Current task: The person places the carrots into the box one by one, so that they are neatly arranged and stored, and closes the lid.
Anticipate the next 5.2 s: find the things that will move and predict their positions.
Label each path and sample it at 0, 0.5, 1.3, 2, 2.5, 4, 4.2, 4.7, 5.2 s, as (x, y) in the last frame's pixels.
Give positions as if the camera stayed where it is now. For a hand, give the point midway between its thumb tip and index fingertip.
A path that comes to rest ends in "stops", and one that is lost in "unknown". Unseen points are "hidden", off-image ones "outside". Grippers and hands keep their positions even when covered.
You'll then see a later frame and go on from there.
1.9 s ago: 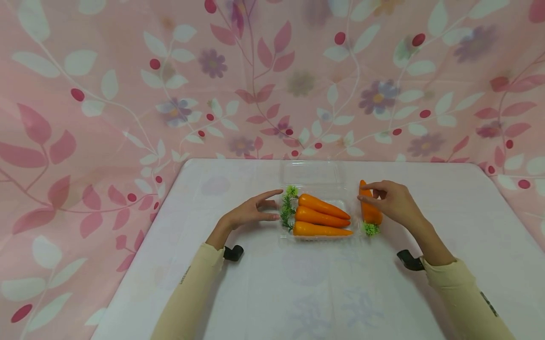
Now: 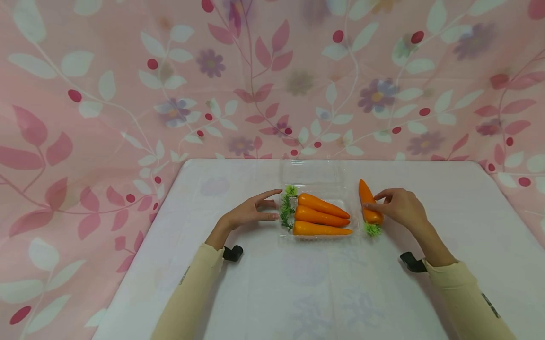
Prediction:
orange carrot with green leaves: (370, 205) (372, 207) (377, 208) (380, 209) (381, 207) (391, 210) stops
right hand: (371, 206) (373, 208) (377, 210) (381, 208) (385, 206) (392, 210) (393, 211) (391, 207) (393, 198)

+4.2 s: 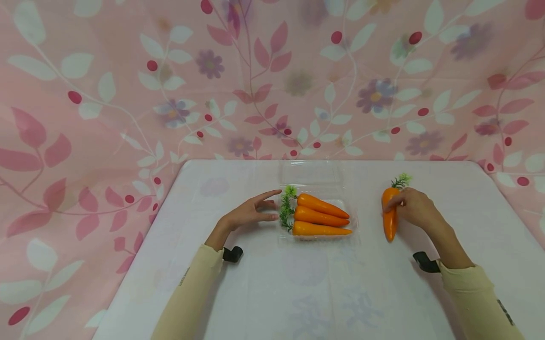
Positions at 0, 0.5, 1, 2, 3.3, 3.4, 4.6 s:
orange carrot with green leaves: (390, 211) (389, 210) (392, 211) (390, 210) (387, 209) (387, 209) (381, 201)
right hand: (392, 211) (390, 207) (392, 198) (395, 204) (385, 204) (385, 204) (378, 193)

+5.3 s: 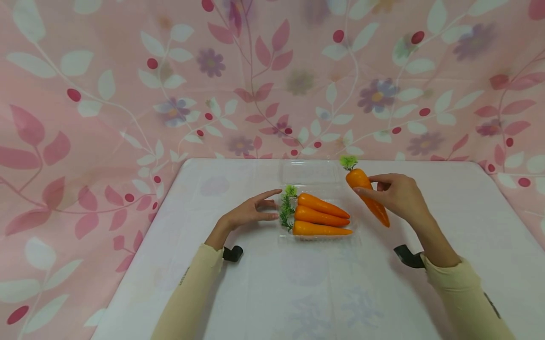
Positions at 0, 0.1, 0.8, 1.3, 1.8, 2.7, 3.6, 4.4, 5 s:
orange carrot with green leaves: (366, 195) (362, 194) (337, 193) (325, 199) (317, 208) (314, 214) (315, 218) stops
left hand: (277, 204) (278, 205) (277, 204) (277, 204) (277, 204) (277, 204) (277, 204) (277, 202) (273, 187)
right hand: (362, 188) (357, 187) (331, 189) (319, 195) (312, 206) (310, 216) (312, 219) (330, 198) (342, 177)

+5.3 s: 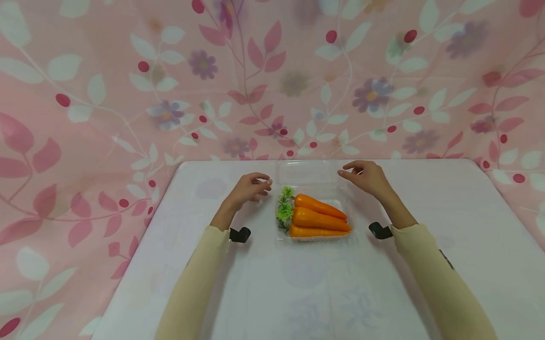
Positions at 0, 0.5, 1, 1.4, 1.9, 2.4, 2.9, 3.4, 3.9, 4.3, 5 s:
left hand: (269, 181) (273, 179) (276, 179) (275, 177) (276, 173) (275, 167) (273, 166) (272, 175) (271, 194) (269, 207) (268, 216)
right hand: (341, 172) (346, 169) (345, 173) (343, 173) (345, 171) (349, 168) (352, 170) (357, 177) (358, 196) (358, 211) (358, 223)

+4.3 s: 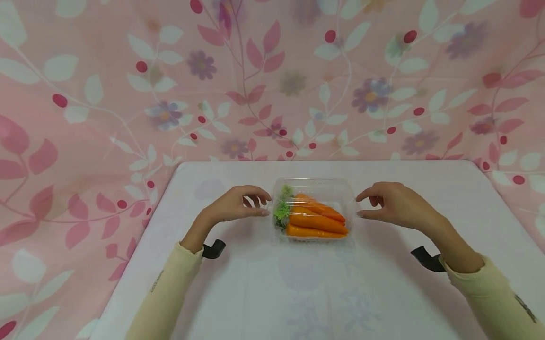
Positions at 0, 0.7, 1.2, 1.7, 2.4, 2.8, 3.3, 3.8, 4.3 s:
left hand: (267, 209) (267, 218) (267, 219) (269, 224) (273, 234) stops
right hand: (357, 212) (357, 224) (358, 226) (355, 228) (354, 236) stops

